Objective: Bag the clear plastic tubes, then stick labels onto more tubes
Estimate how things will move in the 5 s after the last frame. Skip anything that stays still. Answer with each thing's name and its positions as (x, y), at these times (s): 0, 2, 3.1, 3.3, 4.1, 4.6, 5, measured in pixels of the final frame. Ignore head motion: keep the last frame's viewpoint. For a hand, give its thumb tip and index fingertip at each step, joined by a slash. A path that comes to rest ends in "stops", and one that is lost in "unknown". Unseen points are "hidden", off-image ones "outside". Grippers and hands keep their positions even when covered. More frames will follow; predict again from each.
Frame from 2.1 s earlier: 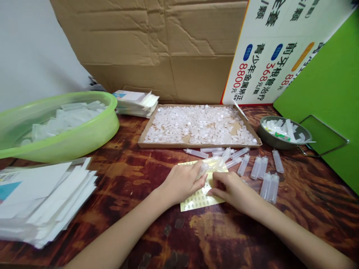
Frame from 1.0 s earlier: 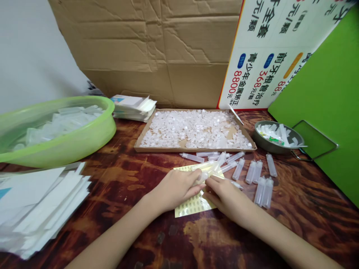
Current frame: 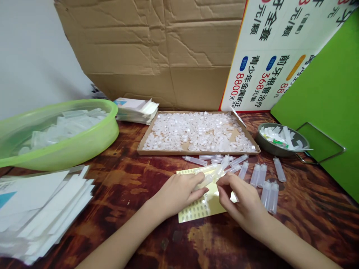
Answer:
clear plastic tube: (209, 179) (208, 184) (210, 193) hidden hidden hidden hidden
clear plastic tube: hidden hidden hidden hidden (118, 155) (162, 161) (199, 174)
left hand: (206, 190)/(199, 188) (207, 196)/(203, 191) (209, 198)/(205, 182) (140, 142)/(139, 140) (133, 160)/(132, 158) (164, 154)/(162, 153) (203, 179)/(201, 173)
right hand: (220, 190)/(219, 192) (216, 195)/(209, 187) (223, 192)/(224, 191) (235, 177)/(234, 171) (213, 191)/(211, 189) (210, 196)/(206, 200) (207, 194)/(207, 195)

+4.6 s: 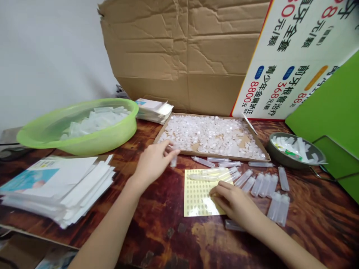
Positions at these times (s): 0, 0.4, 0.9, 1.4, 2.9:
clear plastic tube: (174, 158) (207, 174) (208, 173) (208, 173) (216, 180)
left hand: (176, 152)/(174, 151) (211, 178)/(209, 173) (211, 178)/(210, 170) (210, 179)/(211, 171) (214, 189)/(217, 181)
right hand: (215, 196)/(211, 199) (212, 194)/(212, 195) (214, 194)/(213, 197) (215, 195)/(214, 200) (224, 186)/(219, 185)

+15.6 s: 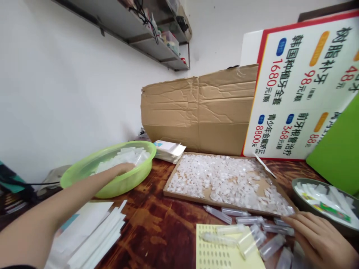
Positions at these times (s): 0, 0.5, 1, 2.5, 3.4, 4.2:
yellow label sheet: (225, 250) (225, 250) (225, 250) (225, 250) outside outside
handful of clear plastic tubes: hidden (108, 157) (162, 227) (165, 224) (173, 220) (170, 224)
group of loose clear tubes: (264, 241) (264, 241) (274, 248) hidden hidden hidden
right hand: (289, 232)/(278, 222) (302, 233)/(288, 226) (203, 236)/(202, 214) outside outside/(238, 235) (285, 257)/(271, 241)

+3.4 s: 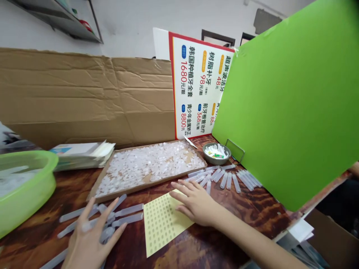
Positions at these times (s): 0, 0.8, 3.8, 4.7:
yellow label sheet: (167, 220) (171, 211) stops
handful of clear plastic tubes: (104, 222) (100, 229) (100, 233) (100, 233)
left hand: (118, 222)/(116, 198) (107, 219)/(88, 197) unknown
right hand: (176, 210)/(170, 195) (197, 190)/(191, 186) (189, 204)/(186, 204) (190, 202)/(187, 202)

